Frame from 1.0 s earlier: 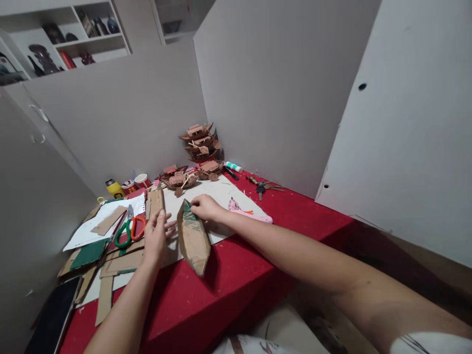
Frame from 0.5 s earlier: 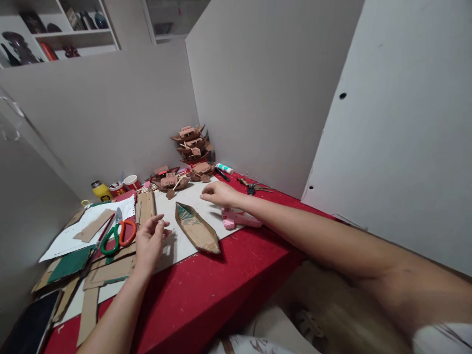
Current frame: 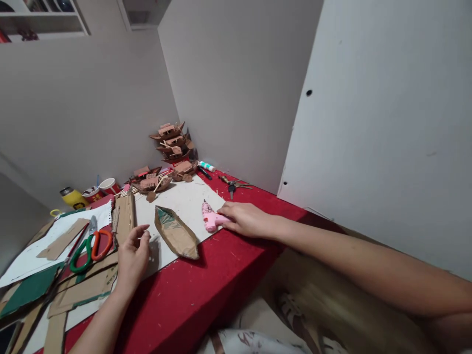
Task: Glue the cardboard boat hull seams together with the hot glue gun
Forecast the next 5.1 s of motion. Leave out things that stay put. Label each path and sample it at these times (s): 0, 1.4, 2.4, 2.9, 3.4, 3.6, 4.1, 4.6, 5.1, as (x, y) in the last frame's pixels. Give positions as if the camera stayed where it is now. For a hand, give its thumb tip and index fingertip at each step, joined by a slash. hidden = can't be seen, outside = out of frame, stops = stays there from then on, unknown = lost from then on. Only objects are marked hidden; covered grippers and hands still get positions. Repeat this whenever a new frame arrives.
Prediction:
cardboard boat hull: (177, 234) (190, 254) (188, 260) (185, 255) (181, 254) (180, 253) (180, 255) (172, 244) (163, 243)
pink hot glue gun: (216, 218) (229, 196) stops
left hand: (150, 231)/(149, 227) (171, 221)/(171, 221) (171, 227)/(172, 226) (169, 223)/(165, 229) (168, 220)/(171, 227) (169, 222)/(170, 230) (170, 223)/(168, 233) (163, 211)/(171, 212) (163, 209)/(182, 221)
right hand: (219, 224)/(220, 221) (176, 222)/(175, 224) (177, 226)/(175, 228) (175, 224)/(175, 227) (173, 220)/(171, 223) (173, 221)/(172, 225) (173, 223)/(172, 227) (177, 210)/(171, 204) (170, 213)/(167, 209)

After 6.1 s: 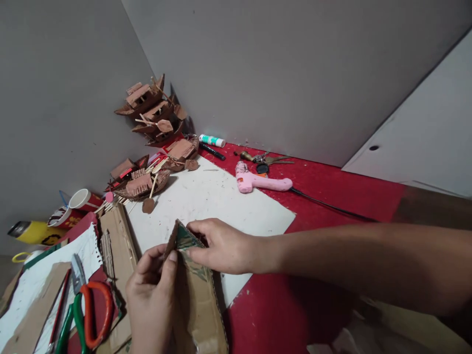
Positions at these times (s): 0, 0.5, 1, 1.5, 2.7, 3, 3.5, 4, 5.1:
cardboard boat hull: (195, 300) (206, 309) (190, 280) (209, 311) (144, 249) (151, 250) (161, 253) (163, 252) (147, 262)
pink hot glue gun: (260, 182) (260, 182) (260, 182) (260, 182) (247, 182) (295, 166) (261, 256) (261, 257) (268, 221)
left hand: (177, 252)/(169, 247) (185, 260)/(180, 258) (149, 246)/(157, 226) outside/(214, 270) (157, 265)/(109, 246) (161, 266)/(118, 246) (167, 269)/(128, 247) (167, 269)/(129, 249) (162, 275)/(107, 257)
right hand: (190, 250)/(186, 249) (194, 251)/(198, 258) (178, 218)/(177, 217) (184, 272)/(171, 262) (263, 188)/(251, 183) (267, 195)/(237, 165) (240, 321)/(208, 285) (237, 325)/(218, 288) (238, 270)/(220, 241)

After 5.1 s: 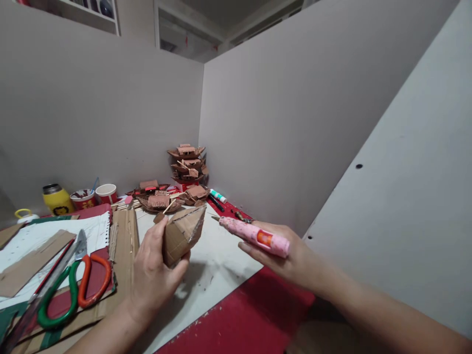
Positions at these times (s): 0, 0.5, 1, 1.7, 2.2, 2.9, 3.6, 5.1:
cardboard boat hull: (182, 234) (185, 271) (195, 279) (204, 290) (202, 292) (201, 284) (200, 290) (193, 273)
pink hot glue gun: (256, 237) (238, 234) (249, 237) stops
left hand: (181, 251)/(169, 217) (182, 238)/(203, 251) (189, 244)/(184, 238) (191, 252)/(183, 253) (190, 253)/(183, 254) (181, 237)/(179, 238) (187, 246)/(186, 248) (186, 237)/(205, 253)
right hand: (241, 244)/(231, 236) (234, 238)/(238, 229) (199, 237)/(199, 243) (196, 254)/(199, 261) (196, 258)/(199, 265) (197, 256)/(204, 263) (194, 251)/(187, 243) (202, 234)/(201, 231)

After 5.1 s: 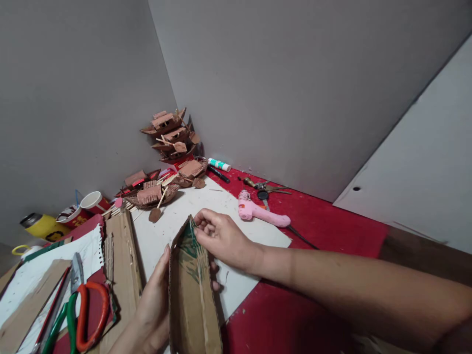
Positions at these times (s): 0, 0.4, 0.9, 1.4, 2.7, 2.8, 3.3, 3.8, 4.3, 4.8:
cardboard boat hull: (193, 292) (187, 294) (190, 299) (193, 295) (202, 306) (202, 307) (203, 309) (203, 312) (206, 314) (198, 322)
left hand: (176, 246)/(206, 257) (179, 246)/(211, 269) (186, 255)/(203, 260) (184, 252)/(178, 248) (182, 263)/(173, 258) (181, 262)/(171, 256) (187, 259)/(175, 256) (186, 259)/(178, 258) (188, 261)/(179, 259) (180, 263)/(175, 266)
right hand: (197, 233)/(196, 230) (192, 250)/(187, 246) (194, 256)/(190, 256) (197, 249)/(195, 249) (197, 256)/(197, 261) (196, 256)/(196, 262) (195, 255)/(192, 262) (195, 255)/(195, 262) (196, 257)/(194, 263) (190, 260)/(190, 264)

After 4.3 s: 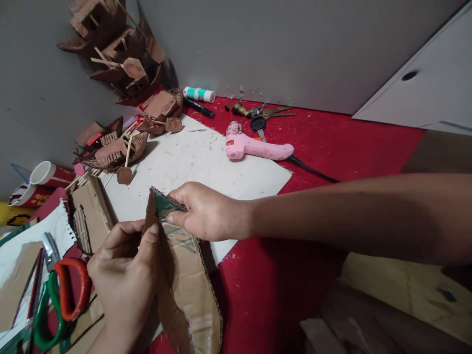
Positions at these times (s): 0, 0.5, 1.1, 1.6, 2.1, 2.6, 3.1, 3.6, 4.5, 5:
cardboard boat hull: (186, 275) (179, 282) (195, 293) (238, 297) (228, 292) (231, 324) (235, 333) (236, 336) (220, 330) (220, 288)
left hand: (158, 226)/(149, 226) (147, 232)/(143, 235) (127, 265)/(129, 254) (171, 270)/(166, 267) (172, 262)/(166, 249) (178, 262)/(174, 260) (181, 266)/(171, 266) (179, 269)/(171, 270) (142, 285)/(137, 273) (75, 302)/(72, 287)
right hand: (170, 218)/(169, 225) (163, 223)/(164, 227) (173, 244)/(168, 244) (180, 289)/(173, 261) (174, 243)/(161, 244) (176, 250)/(168, 255) (178, 252)/(168, 262) (178, 257)/(170, 267) (172, 268)/(170, 271) (178, 246)/(174, 262)

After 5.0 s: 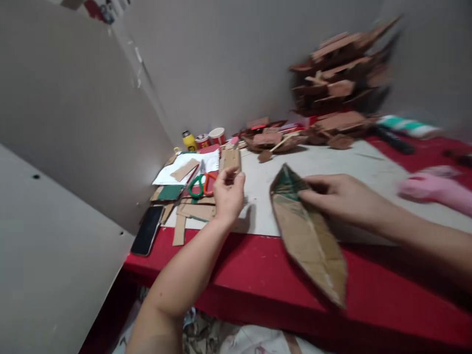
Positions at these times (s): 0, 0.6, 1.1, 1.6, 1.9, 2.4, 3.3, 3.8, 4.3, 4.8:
cardboard boat hull: (310, 236) (292, 231) (289, 233) (293, 246) (295, 248) (295, 249) (291, 251) (285, 244) (283, 216) (277, 228)
left hand: (241, 173)/(239, 169) (291, 192)/(283, 190) (286, 190)/(272, 179) (282, 187)/(274, 183) (287, 187)/(279, 183) (288, 188)/(279, 184) (290, 190)/(278, 186) (280, 182)/(270, 177) (277, 169)/(283, 178) (271, 175)/(293, 198)
right hand: (299, 195)/(290, 200) (296, 189)/(295, 198) (294, 187)/(293, 198) (291, 184)/(284, 183) (294, 184)/(280, 183) (295, 183)/(280, 184) (291, 187)/(279, 190) (289, 195)/(284, 199) (300, 180)/(288, 182) (294, 188)/(291, 186)

